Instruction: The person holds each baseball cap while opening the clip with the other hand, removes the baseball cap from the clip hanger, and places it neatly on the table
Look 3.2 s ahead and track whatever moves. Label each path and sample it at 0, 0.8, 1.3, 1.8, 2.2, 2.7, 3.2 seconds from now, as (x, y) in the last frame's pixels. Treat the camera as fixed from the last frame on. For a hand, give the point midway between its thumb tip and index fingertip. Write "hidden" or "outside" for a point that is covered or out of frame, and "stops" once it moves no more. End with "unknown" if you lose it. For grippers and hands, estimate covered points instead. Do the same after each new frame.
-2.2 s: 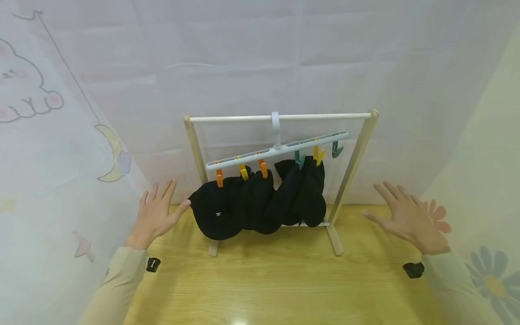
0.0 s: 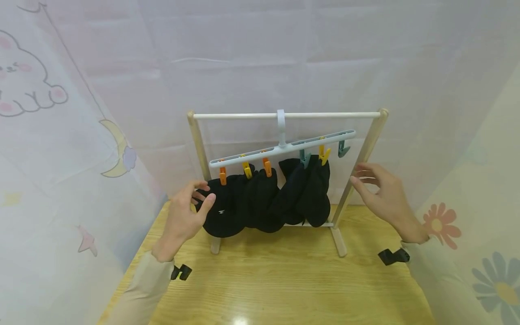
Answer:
left hand: (216, 192) (238, 189) (252, 188) (264, 187) (281, 192) (298, 197) (310, 196)
right hand: (360, 174) (349, 165) (342, 161) (339, 157) (334, 154) (331, 150) (327, 148)

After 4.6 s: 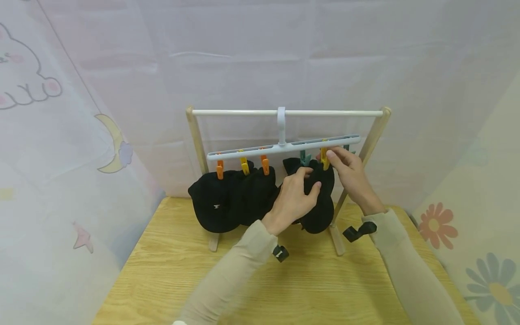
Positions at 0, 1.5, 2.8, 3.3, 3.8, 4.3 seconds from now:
black baseball cap: (318, 201) (320, 205) (320, 206) (318, 211) (315, 217) (315, 227)
left hand: (323, 177) (326, 173) (326, 176) (326, 181) (324, 186) (321, 191)

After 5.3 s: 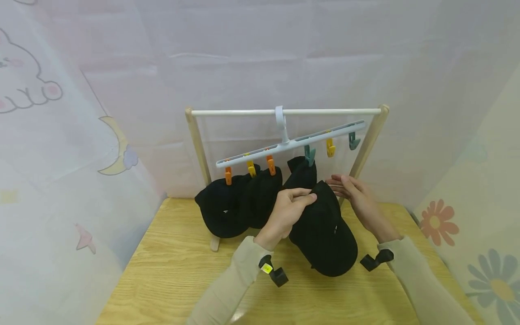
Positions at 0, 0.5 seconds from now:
right hand: (342, 176) (346, 205)

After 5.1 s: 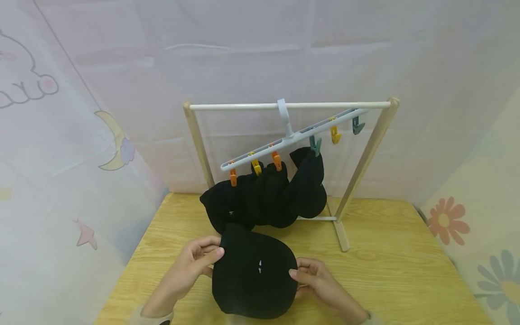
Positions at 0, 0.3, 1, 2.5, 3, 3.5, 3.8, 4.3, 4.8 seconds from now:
black baseball cap: (253, 273) (242, 274) (231, 274) (227, 279) stops
left hand: (231, 252) (219, 251) (209, 251) (207, 254) (206, 247) (207, 237) (214, 232) (230, 225) (245, 216)
right hand: (295, 276) (283, 277) (268, 277) (269, 288) (273, 283) (285, 264) (293, 252) (306, 237) (319, 216)

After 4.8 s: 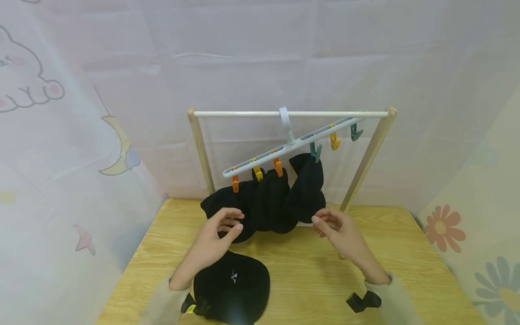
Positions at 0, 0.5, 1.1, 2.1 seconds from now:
left hand: (248, 221) (268, 210) (279, 202) unknown
right hand: (320, 221) (329, 192) (333, 179) unknown

